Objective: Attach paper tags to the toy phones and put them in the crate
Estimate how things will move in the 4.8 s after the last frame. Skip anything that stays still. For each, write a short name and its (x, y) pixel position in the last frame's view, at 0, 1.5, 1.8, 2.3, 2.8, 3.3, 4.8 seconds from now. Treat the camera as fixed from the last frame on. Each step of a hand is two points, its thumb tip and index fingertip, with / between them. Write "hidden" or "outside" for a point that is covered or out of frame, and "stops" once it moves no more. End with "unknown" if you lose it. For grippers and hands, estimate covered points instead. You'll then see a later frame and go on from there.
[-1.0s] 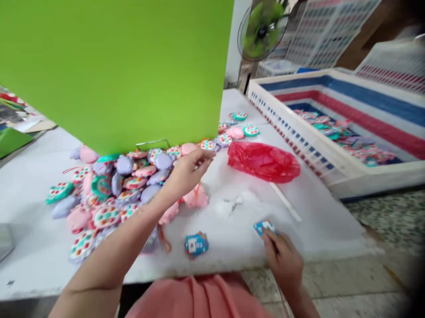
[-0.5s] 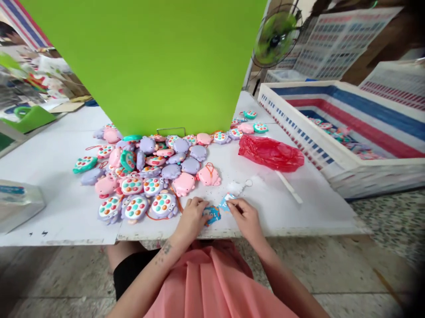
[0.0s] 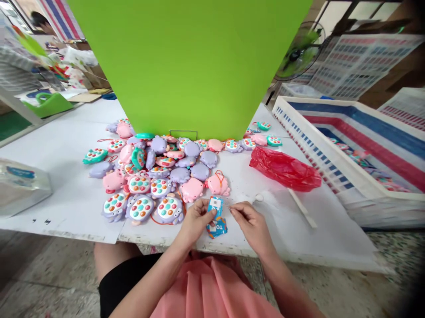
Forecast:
pink toy phone with red cord: (218, 184) (218, 184) (218, 184) (218, 184) (218, 184) (221, 183) (241, 201)
blue and white paper tag: (215, 208) (215, 211) (216, 210) (218, 224) (229, 220) (243, 207) (251, 175)
left hand: (220, 211)/(217, 206) (215, 217)/(220, 209) (212, 222)/(221, 207) (212, 227)/(218, 226) (218, 208)/(220, 209) (221, 192)/(218, 190) (231, 196)/(232, 196)
right hand: (233, 210)/(229, 211) (220, 215)/(219, 222) (221, 212)/(217, 215) (221, 227)/(218, 216) (232, 223)/(232, 230) (246, 208)/(243, 212) (253, 177)/(250, 178)

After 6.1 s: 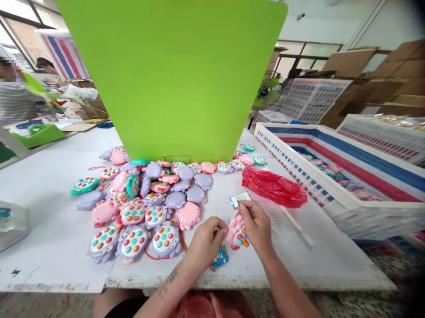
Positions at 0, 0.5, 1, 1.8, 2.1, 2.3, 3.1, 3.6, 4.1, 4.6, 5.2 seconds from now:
pink toy phone with red cord: (238, 231) (242, 242) (255, 243) (265, 274) (264, 277) (268, 270) (261, 267) (260, 272) (255, 270) (250, 260) (234, 218)
blue and white paper tag: (240, 201) (240, 207) (245, 212) (254, 223) (254, 224) (259, 219) (255, 218) (251, 221) (255, 222) (251, 215) (247, 216)
left hand: (225, 229)/(227, 234) (227, 241)/(231, 242) (236, 256)/(237, 244) (221, 248)/(208, 215) (221, 245)/(214, 224) (226, 254)/(218, 266) (236, 280)/(236, 235) (230, 257)/(228, 232) (238, 268)/(240, 273) (236, 261)/(231, 265) (228, 216)/(227, 218)
right hand: (242, 206)/(239, 205) (239, 212)/(238, 209) (249, 217)/(248, 220) (259, 225)/(257, 229) (260, 223)/(259, 229) (264, 223)/(263, 228) (261, 222)/(258, 226) (253, 224)/(252, 229) (255, 229)/(253, 232) (254, 223)/(251, 225) (253, 220)/(249, 223)

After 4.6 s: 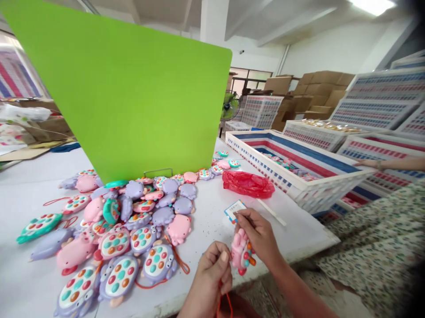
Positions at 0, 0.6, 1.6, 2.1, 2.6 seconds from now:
pink toy phone with red cord: (241, 250) (221, 217) (223, 220) (221, 217) (220, 213)
blue and white paper tag: (235, 211) (232, 212) (216, 236) hidden hidden
left hand: (230, 253)/(227, 261) (217, 216)/(216, 219) unknown
right hand: (238, 217)/(236, 220) (237, 214)/(235, 218) (218, 231)/(218, 233) (217, 222)/(215, 224) (221, 221)/(217, 224)

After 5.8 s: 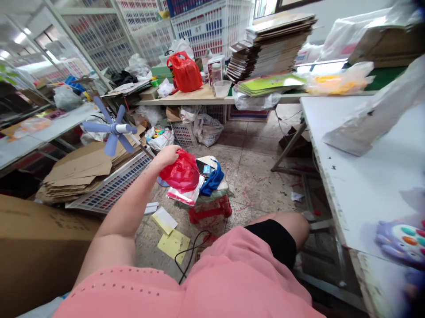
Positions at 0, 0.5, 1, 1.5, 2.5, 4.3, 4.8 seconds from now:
large red plastic bag: (181, 171) (220, 178) outside outside stops
white plastic bag: (375, 115) (375, 115) (375, 115) (380, 104) (390, 123) outside outside
small crumpled red plastic bag: hidden hidden hidden (381, 103) (375, 133) hidden outside
stack of blue paper tags: hidden hidden hidden hidden (419, 103) (419, 103) (400, 112)
left hand: (174, 157)/(182, 156) (246, 150)/(249, 137) outside (389, 106)/(388, 110) (386, 134)/(391, 139) (413, 110)/(406, 117) (394, 122)/(404, 125)

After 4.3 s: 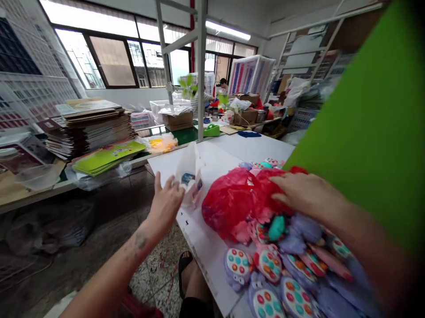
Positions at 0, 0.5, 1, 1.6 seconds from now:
white plastic bag: (189, 177) (188, 171) (188, 165) (209, 191)
small crumpled red plastic bag: (282, 184) (267, 181) stops
stack of blue paper tags: (188, 178) (187, 176) (226, 211) outside
left hand: (182, 191)/(184, 193) (181, 201)/(186, 198) (179, 196)/(186, 191) outside
right hand: (279, 196)/(274, 187) (195, 182)/(198, 182) unknown

